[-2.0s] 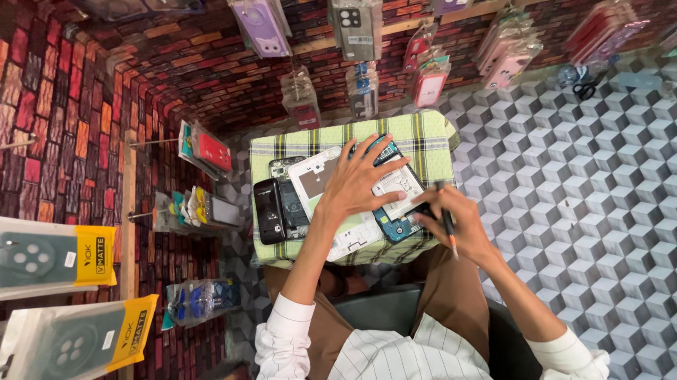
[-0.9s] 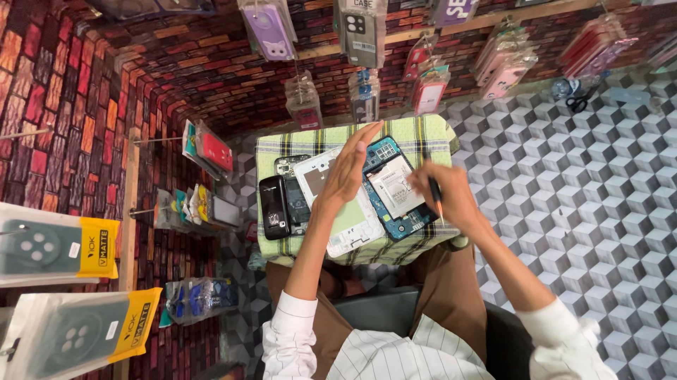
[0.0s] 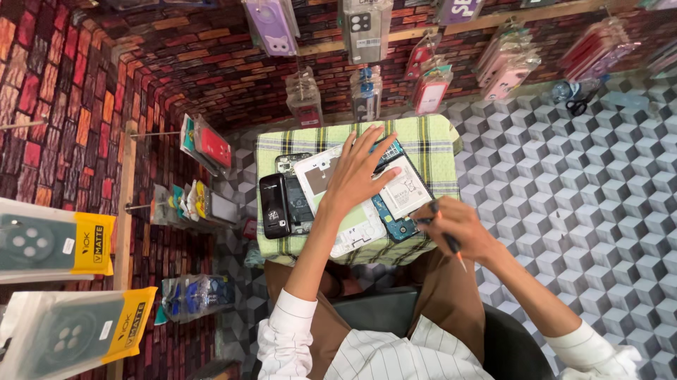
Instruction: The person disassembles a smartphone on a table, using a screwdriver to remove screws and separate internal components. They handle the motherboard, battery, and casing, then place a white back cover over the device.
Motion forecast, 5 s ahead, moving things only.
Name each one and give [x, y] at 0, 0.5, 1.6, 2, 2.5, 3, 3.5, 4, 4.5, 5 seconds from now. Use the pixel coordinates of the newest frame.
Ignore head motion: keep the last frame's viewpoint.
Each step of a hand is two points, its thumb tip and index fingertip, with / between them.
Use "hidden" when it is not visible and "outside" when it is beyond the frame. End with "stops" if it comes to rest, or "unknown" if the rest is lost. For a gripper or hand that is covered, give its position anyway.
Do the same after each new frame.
black and orange screwdriver: [449, 237] [441, 238] [440, 241] [429, 229] [439, 214] [428, 215] [426, 212] [452, 182] [424, 128] [413, 145]
opened tablet with blue circuit board: [398, 190] [399, 189] [389, 185] [384, 182] [378, 178] [378, 175] [378, 175] [378, 176] [376, 174] [383, 187]
white tablet back cover: [338, 203] [338, 203] [336, 220] [347, 231] stops
left hand: [398, 170]/[394, 134] [394, 162]/[387, 139] [381, 155]/[374, 137] [376, 151]/[363, 141] [397, 168]/[384, 152] [402, 165]/[387, 145] [401, 164]/[389, 147] [410, 182]/[405, 156] [407, 196]/[408, 175] [414, 218]/[414, 196]
right hand: [427, 231]/[429, 229] [417, 237]/[431, 230] [424, 227]/[422, 222] [407, 234]/[427, 224] [418, 209]/[437, 204] [427, 211]/[428, 203] [408, 201]/[416, 190] [423, 173]/[437, 177] [407, 114]/[408, 114] [393, 142]/[394, 144]

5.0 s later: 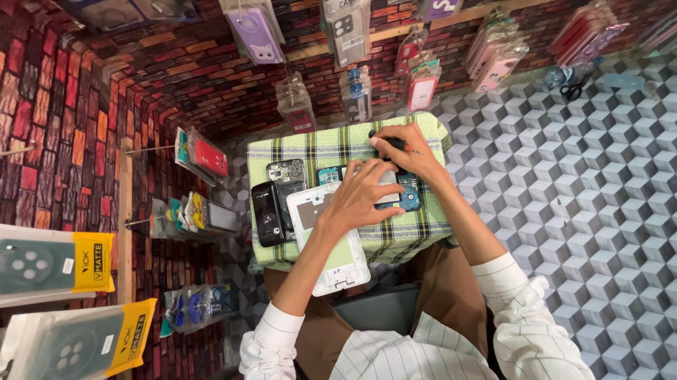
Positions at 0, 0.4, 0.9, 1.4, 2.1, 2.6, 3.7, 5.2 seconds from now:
black and orange screwdriver: [396, 144] [407, 139] [407, 139] [407, 138] [416, 109] [401, 122] hidden [442, 203]
opened tablet with blue circuit board: [368, 188] [367, 187] [368, 186] [368, 187] [368, 187] [367, 187] [364, 193] [365, 223]
white tablet back cover: [329, 239] [329, 239] [329, 239] [329, 239] [329, 239] [329, 239] [329, 239] [367, 192]
left hand: [401, 217]/[400, 194] [400, 216]/[400, 193] [402, 214]/[399, 194] [403, 212]/[400, 193] [401, 214]/[400, 198] [400, 215]/[397, 196] [368, 165]/[385, 162] [316, 181]/[308, 157]
right hand: [375, 141]/[377, 144] [387, 129]/[379, 140] [387, 128]/[379, 139] [387, 128]/[379, 139] [406, 116]/[402, 123] [402, 123]/[402, 121] [403, 218]/[407, 211] [413, 206]/[412, 200]

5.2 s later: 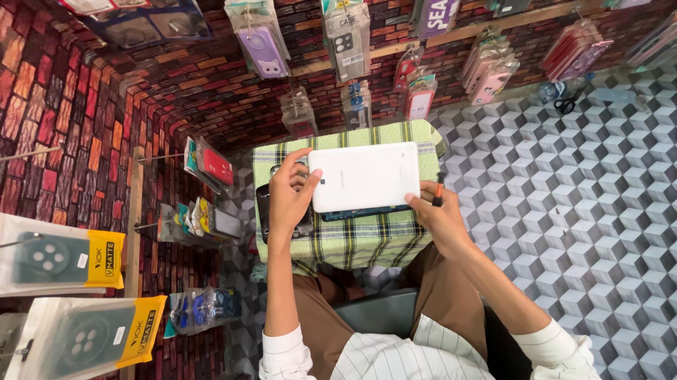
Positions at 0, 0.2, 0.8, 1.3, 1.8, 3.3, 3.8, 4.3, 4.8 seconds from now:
black and orange screwdriver: [438, 193] [434, 195] [418, 196] [414, 171] [404, 158] [402, 167] stops
white tablet back cover: [365, 177] [365, 182] [366, 188] [368, 188] [366, 188] [373, 193] stops
left hand: [319, 172]/[312, 150] [322, 178]/[312, 158] [352, 197]/[322, 168] [354, 197]/[324, 165] [353, 198]/[326, 167] [370, 182]/[331, 171] [371, 185]/[330, 165] [372, 184]/[331, 159] [371, 185]/[327, 160]
right hand: [410, 196]/[410, 191] [409, 202]/[418, 196] [407, 204]/[412, 174] [397, 180]/[411, 157] [390, 183]/[408, 161] [395, 198]/[401, 166] [394, 203]/[408, 171] [396, 204]/[402, 165] [393, 202]/[411, 174]

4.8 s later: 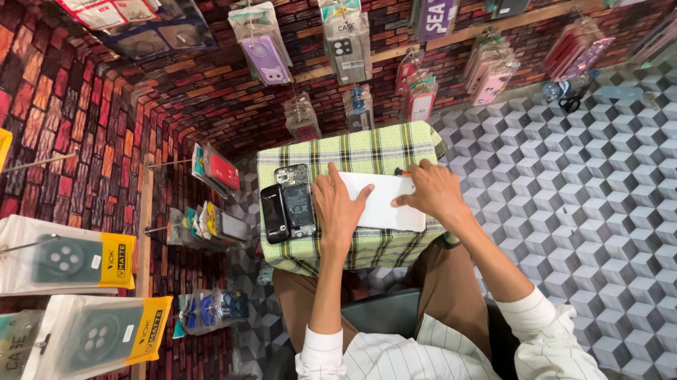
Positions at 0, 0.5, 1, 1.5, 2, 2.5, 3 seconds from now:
black and orange screwdriver: [405, 174] [414, 173] [424, 165] stops
left hand: [372, 190]/[328, 166] [373, 190]/[331, 171] [363, 186]/[329, 171] [313, 177]/[330, 174] [320, 173]/[324, 178] [323, 164]/[321, 158] [322, 170]/[335, 165]
right hand: [394, 207]/[412, 180] [395, 208]/[423, 179] [410, 174]/[418, 173] [405, 171]/[413, 176] stops

